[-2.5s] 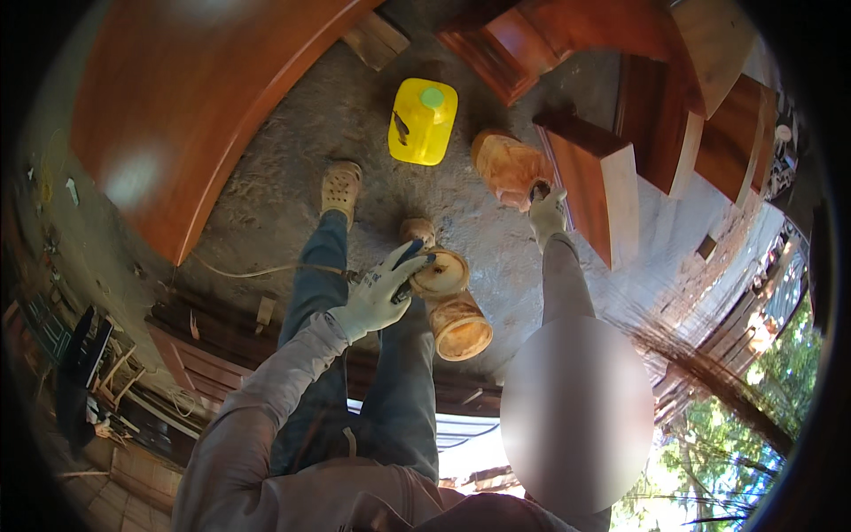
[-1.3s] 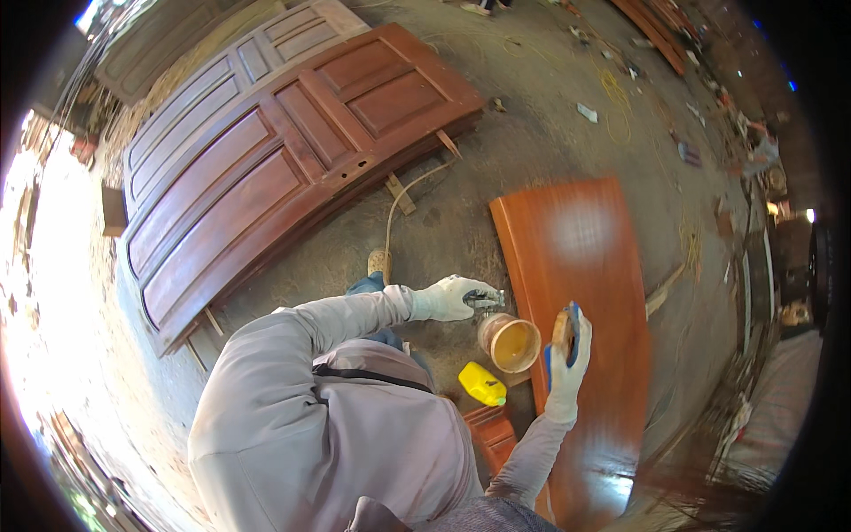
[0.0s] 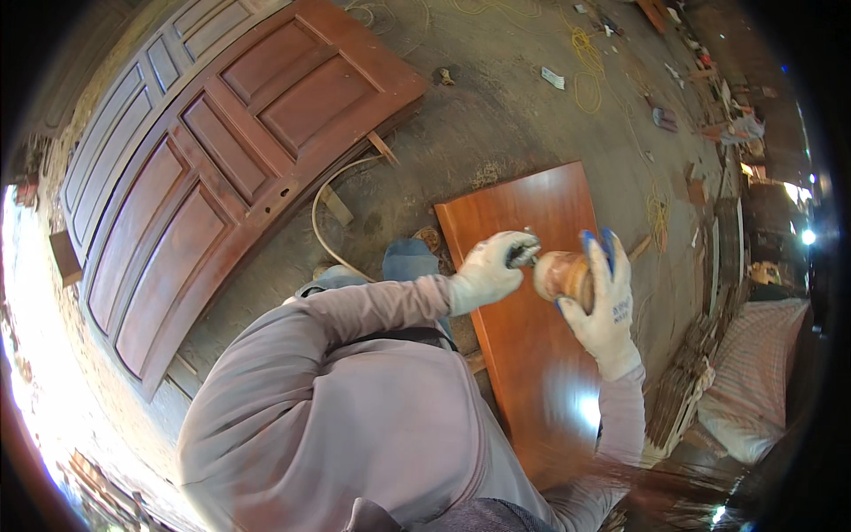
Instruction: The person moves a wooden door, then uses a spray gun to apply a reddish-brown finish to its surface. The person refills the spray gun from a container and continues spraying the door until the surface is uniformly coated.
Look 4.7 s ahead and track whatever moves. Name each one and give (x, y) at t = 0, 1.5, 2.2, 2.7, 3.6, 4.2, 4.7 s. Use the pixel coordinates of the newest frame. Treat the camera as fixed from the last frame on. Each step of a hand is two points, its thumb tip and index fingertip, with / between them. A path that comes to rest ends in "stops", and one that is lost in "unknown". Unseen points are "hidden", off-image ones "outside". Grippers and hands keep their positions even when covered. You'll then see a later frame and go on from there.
spray gun with stained paint cup: (549, 270) (619, 67) outside outside outside hidden hidden
round paint cup lid: (586, 282) (647, 67) outside outside hidden hidden hidden
long tan air hose: (315, 213) (522, 23) outside outside hidden hidden hidden
left hand: (515, 266)/(529, 243) (603, 82)/(599, 68) outside outside outside unknown
right hand: (561, 300)/(587, 244) (637, 67)/(648, 59) outside outside outside unknown

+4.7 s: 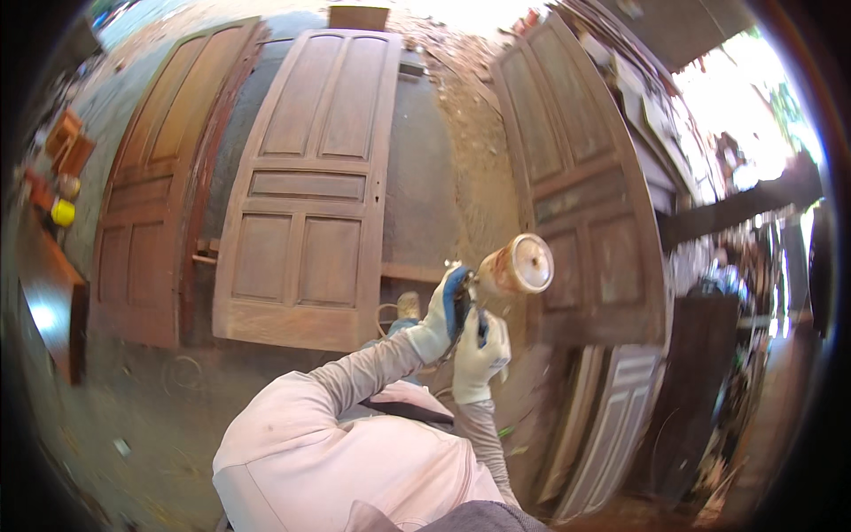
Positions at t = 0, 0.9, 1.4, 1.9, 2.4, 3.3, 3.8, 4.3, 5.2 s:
spray gun with stained paint cup: (487, 278) (537, 93) (533, 18) outside outside outside outside (295, 45) (274, 67)
round paint cup lid: (533, 263) (564, 67) outside outside outside outside outside (279, 35) (260, 60)
long tan air hose: (444, 392) (536, 169) (457, 99) (433, 56) (421, 75) (419, 12) (393, 19) (403, 70) (381, 76)
left hand: (457, 268)/(468, 272) (519, 117)/(507, 110) (529, 56)/(530, 57) (469, 12)/(472, 12) (409, 78)/(404, 83) (425, 73)/(425, 83) (346, 60)/(353, 54) (394, 125)/(393, 133) (390, 102)/(390, 102)
right hand: (477, 310)/(483, 311) (542, 111)/(537, 106) (526, 21)/(524, 18) outside outside outside outside (303, 50)/(296, 52) (277, 73)/(277, 73)

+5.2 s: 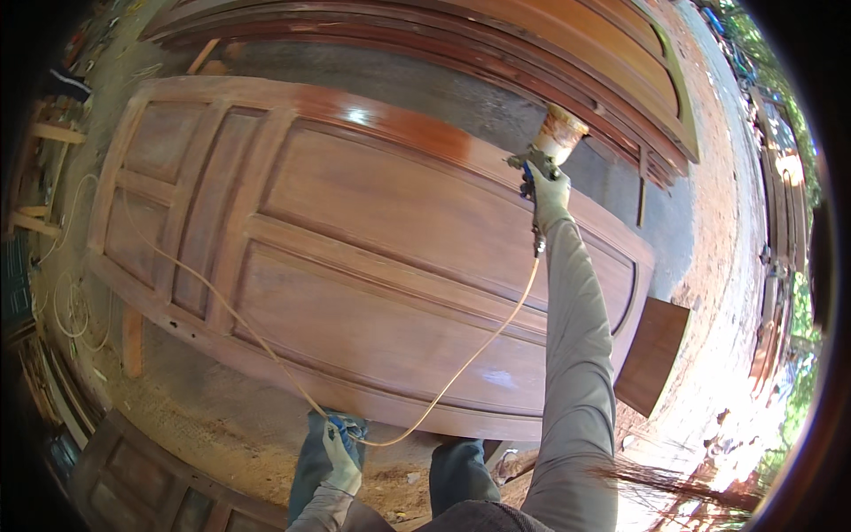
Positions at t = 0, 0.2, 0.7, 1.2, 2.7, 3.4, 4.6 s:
spray gun with stained paint cup: (545, 157) (618, 203) (680, 274) (622, 236) (672, 311) (483, 199) (659, 336)
round paint cup lid: (569, 120) (644, 179) (701, 253) (646, 200) (689, 281) (490, 142) (677, 307)
long tan air hose: (372, 443) (416, 443) (462, 426) (428, 400) (454, 425) (371, 401) (439, 430)
left hand: (334, 423)/(341, 420) (369, 425)/(376, 425) (429, 417)/(428, 418) (383, 391)/(389, 388) (422, 425)/(422, 420) (337, 403)/(343, 396) (404, 423)/(406, 416)
right hand: (526, 162)/(530, 164) (603, 206)/(603, 208) (664, 272)/(668, 272) (606, 243)/(609, 240) (655, 312)/(660, 309) (464, 219)/(469, 204) (644, 341)/(650, 335)

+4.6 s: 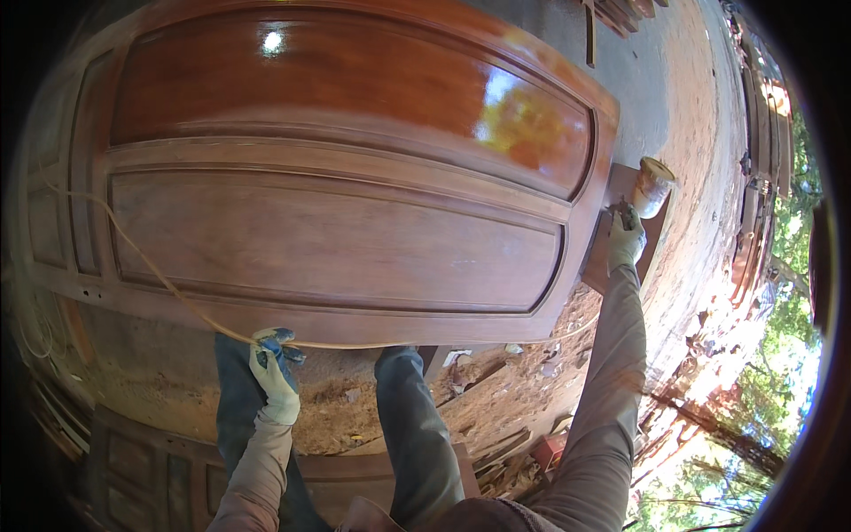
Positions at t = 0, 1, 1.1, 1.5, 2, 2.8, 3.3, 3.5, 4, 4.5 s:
spray gun with stained paint cup: (637, 207) (111, 115) (112, 119) (416, 145) (629, 263) (220, 186) (249, 165) (519, 189) (619, 279) (332, 219)
round paint cup lid: (658, 170) (109, 62) (108, 64) (431, 67) (648, 224) (203, 103) (254, 80) (561, 136) (646, 244) (334, 135)
long tan air hose: (319, 346) (149, 464) (158, 465) (257, 473) (349, 462) (204, 477) (191, 477) (220, 476) (312, 475) (238, 480)
left hand: (267, 341)/(276, 331) (168, 469)/(172, 459) (173, 469)/(178, 458) (234, 466)/(231, 453) (296, 457)/(299, 444) (202, 470)/(209, 465) (231, 473)/(233, 469) (252, 468)/(252, 462) (273, 464)/(270, 455) (228, 468)/(232, 466)
right hand: (617, 212)/(624, 206) (102, 137)/(112, 132) (102, 140)/(112, 133) (394, 170)/(401, 158) (609, 271)/(616, 263) (203, 224)/(219, 190) (232, 188)/(241, 168) (498, 199)/(502, 190) (598, 282)/(606, 272) (313, 254)/(327, 221)

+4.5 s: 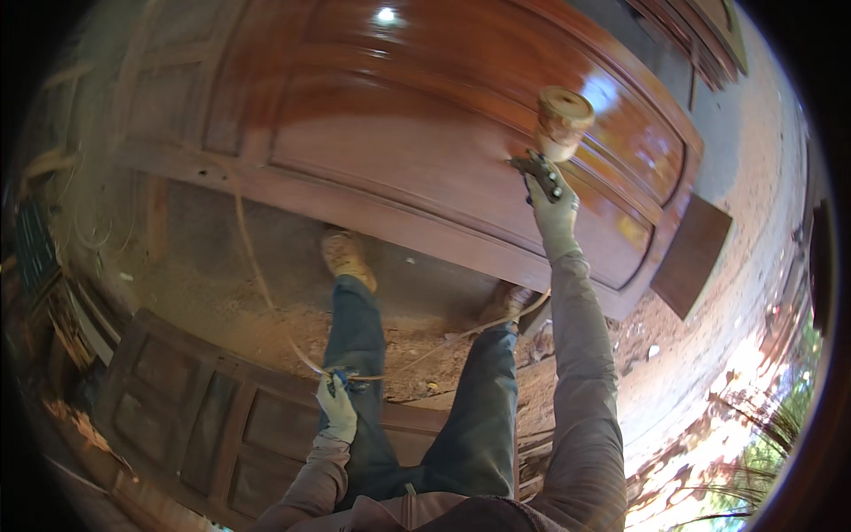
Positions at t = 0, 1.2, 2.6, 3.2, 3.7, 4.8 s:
spray gun with stained paint cup: (548, 158) (674, 294) (525, 238) (656, 331) (523, 275) (598, 354)
round paint cup lid: (566, 105) (697, 267) (547, 187) (676, 305) (546, 228) (632, 339)
long tan air hose: (370, 379) (467, 399) (358, 431) (461, 422) (358, 445) (410, 455)
left hand: (335, 376)/(338, 375) (435, 390)/(435, 387) (323, 420)/(327, 411) (420, 405)/(425, 403) (303, 427)/(314, 420) (361, 424)/(372, 423)
right hand: (529, 178)/(538, 160) (658, 295)/(665, 290) (507, 254)/(513, 240) (641, 336)/(650, 330) (503, 294)/(516, 273) (580, 354)/(587, 349)

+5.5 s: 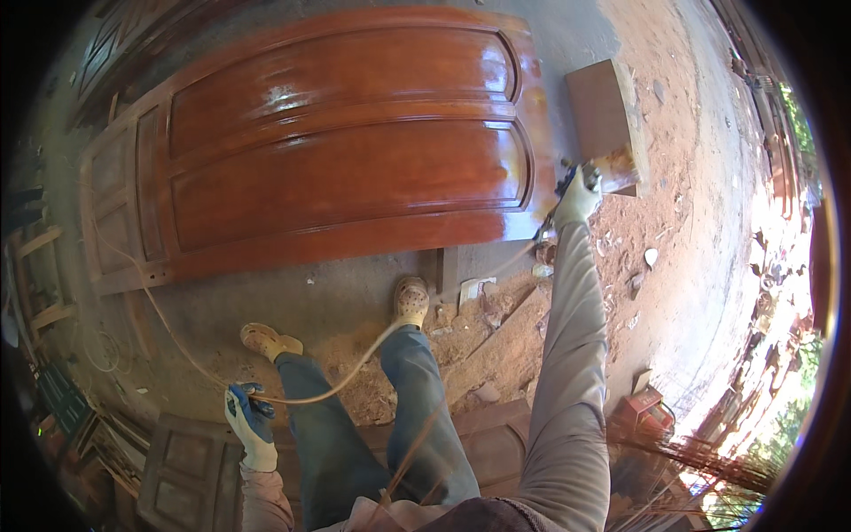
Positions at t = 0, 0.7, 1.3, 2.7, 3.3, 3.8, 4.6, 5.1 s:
spray gun with stained paint cup: (594, 176) (588, 104) (503, 172) (62, 165) (70, 157) (114, 103) (109, 118) (68, 170)
round paint cup lid: (630, 165) (622, 96) (537, 111) (54, 134) (63, 140) (106, 82) (99, 96) (60, 155)
long tan air hose: (306, 399) (306, 374) (232, 440) (51, 371) (68, 301) (72, 289) (73, 292) (67, 299)
left hand: (231, 388)/(246, 388) (233, 380)/(243, 377) (131, 406)/(136, 383) (54, 403)/(54, 400) (76, 324)/(78, 322) (76, 313)/(79, 312) (77, 328)/(79, 326) (74, 332)/(75, 330)
right hand: (577, 165)/(579, 164) (568, 94)/(566, 95) (482, 182)/(482, 170) (63, 184)/(66, 172) (68, 163)/(72, 161) (113, 113)/(118, 111) (107, 131)/(114, 118) (66, 177)/(70, 172)

